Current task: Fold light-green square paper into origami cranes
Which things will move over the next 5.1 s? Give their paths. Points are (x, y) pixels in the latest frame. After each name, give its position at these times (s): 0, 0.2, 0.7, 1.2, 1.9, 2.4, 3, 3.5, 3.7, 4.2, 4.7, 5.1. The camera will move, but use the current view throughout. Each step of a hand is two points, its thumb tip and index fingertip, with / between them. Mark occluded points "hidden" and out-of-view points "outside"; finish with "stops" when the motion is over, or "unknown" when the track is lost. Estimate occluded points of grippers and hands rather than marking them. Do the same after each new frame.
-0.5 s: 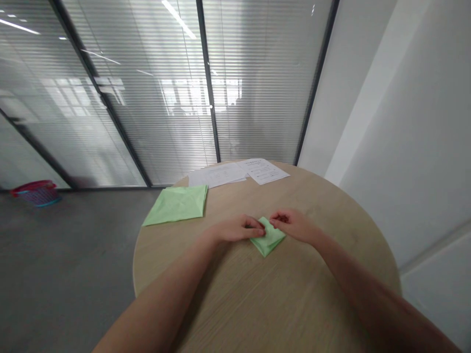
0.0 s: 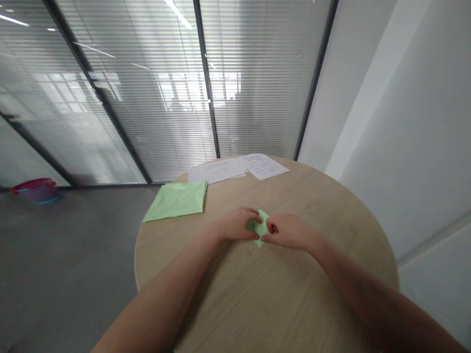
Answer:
folded light-green origami paper: (261, 227) (261, 227) (261, 228) (261, 228) (264, 227) (264, 226) (260, 227) (258, 217) (260, 214) (263, 222) (261, 221) (260, 226)
right hand: (262, 239)/(273, 237) (261, 244)/(271, 237) (270, 238)/(272, 234) (269, 234)/(270, 233) (283, 231)/(278, 226) (285, 214)/(284, 214) (272, 226)/(275, 224) (271, 212)/(274, 214) (269, 209)/(274, 207) (268, 212)/(270, 210) (264, 214)/(265, 212) (264, 217)/(268, 215)

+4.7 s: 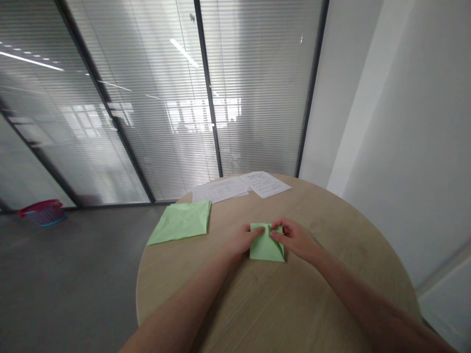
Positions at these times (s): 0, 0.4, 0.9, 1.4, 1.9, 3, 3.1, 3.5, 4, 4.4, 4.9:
folded light-green origami paper: (267, 242) (267, 247) (270, 238) (267, 231) (265, 230) (260, 228) (259, 227) (255, 219) (260, 221) (262, 221) (272, 240)
left hand: (265, 228)/(267, 236) (266, 226)/(266, 238) (267, 230)/(269, 235) (265, 224)/(267, 229) (263, 223)/(263, 230) (260, 219)/(259, 225) (259, 217)/(258, 223) (253, 210)/(254, 214) (254, 210)/(253, 209) (255, 213)/(250, 202) (264, 225)/(269, 220)
right hand: (270, 234)/(271, 232) (270, 237)/(274, 235) (274, 226)/(273, 221) (270, 228)/(268, 234) (271, 226)/(270, 237) (268, 232)/(266, 236) (269, 229)/(266, 233) (272, 228)/(275, 221) (279, 220)/(276, 217) (280, 220)/(279, 216) (278, 221)/(279, 212)

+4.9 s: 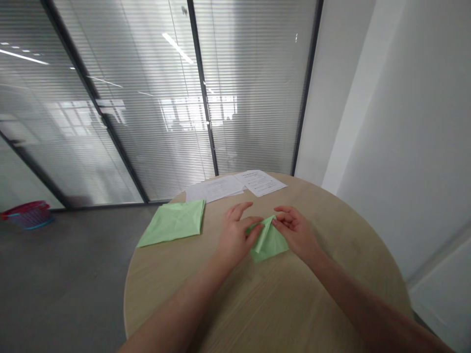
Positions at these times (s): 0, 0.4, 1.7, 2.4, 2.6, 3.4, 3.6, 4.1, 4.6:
folded light-green origami paper: (266, 239) (265, 246) (266, 250) (257, 227) (263, 229) (274, 253) stops
left hand: (259, 224)/(263, 220) (263, 228)/(265, 231) (265, 228)/(263, 236) (251, 220)/(248, 222) (247, 224)/(244, 217) (259, 258)/(276, 264) (258, 260)/(276, 270) (259, 261)/(275, 272) (261, 260)/(275, 262)
right hand: (272, 220)/(273, 211) (268, 227)/(267, 216) (264, 229)/(262, 226) (266, 233)/(265, 229) (274, 238)/(273, 239) (280, 244)/(268, 238) stops

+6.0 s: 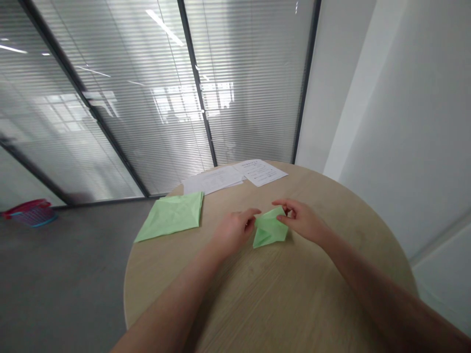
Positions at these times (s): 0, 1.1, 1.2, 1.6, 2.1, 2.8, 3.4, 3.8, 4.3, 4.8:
folded light-green origami paper: (270, 227) (273, 230) (272, 231) (273, 230) (277, 233) stops
left hand: (252, 223)/(261, 216) (254, 234)/(264, 232) (253, 233)/(267, 234) (248, 239)/(269, 238) (267, 256)/(281, 254) (267, 257)/(286, 251) (270, 255)/(288, 247) (268, 254)/(286, 254) (265, 249)/(284, 248) (267, 251)/(287, 246)
right hand: (279, 218)/(271, 207) (279, 227)/(271, 223) (279, 227)/(271, 223) (279, 226)/(270, 221) (282, 223)/(270, 213) (281, 224)/(269, 215) (281, 223)/(269, 214) (281, 223)/(270, 216) (279, 224)/(268, 218) (282, 235)/(273, 208)

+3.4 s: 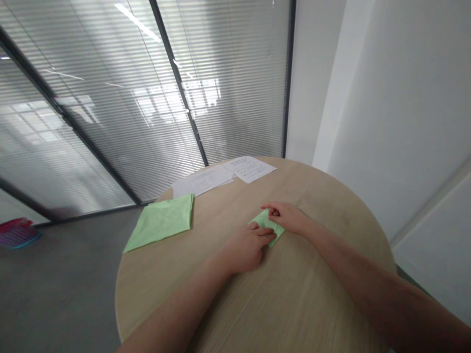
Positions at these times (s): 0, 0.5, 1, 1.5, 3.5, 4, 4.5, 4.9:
folded light-green origami paper: (268, 227) (268, 225) (268, 229) (269, 226) (266, 231) (266, 230) (262, 232) (261, 235)
right hand: (272, 218)/(261, 210) (272, 217)/(261, 212) (270, 218)/(260, 214) (273, 229)/(264, 204) (281, 236)/(280, 242) (283, 233)/(281, 239) (267, 245)/(261, 239) (268, 245)/(262, 241)

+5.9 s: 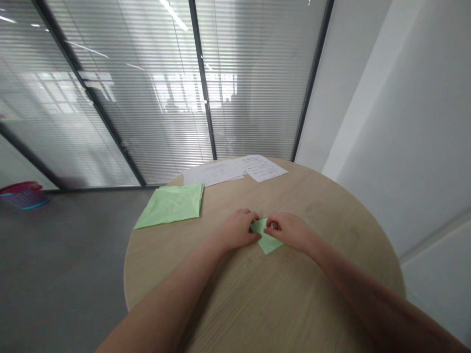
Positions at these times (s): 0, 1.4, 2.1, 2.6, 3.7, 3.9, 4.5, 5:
folded light-green origami paper: (267, 235) (266, 215) (267, 224) (267, 227) (265, 225) (265, 226) (265, 233) (266, 233)
left hand: (257, 235)/(259, 225) (262, 213)/(256, 199) (261, 212)/(264, 210) (263, 216)/(262, 205) (262, 211)/(260, 221) (260, 208)/(255, 223) (262, 218)/(261, 222) (259, 217)/(256, 222)

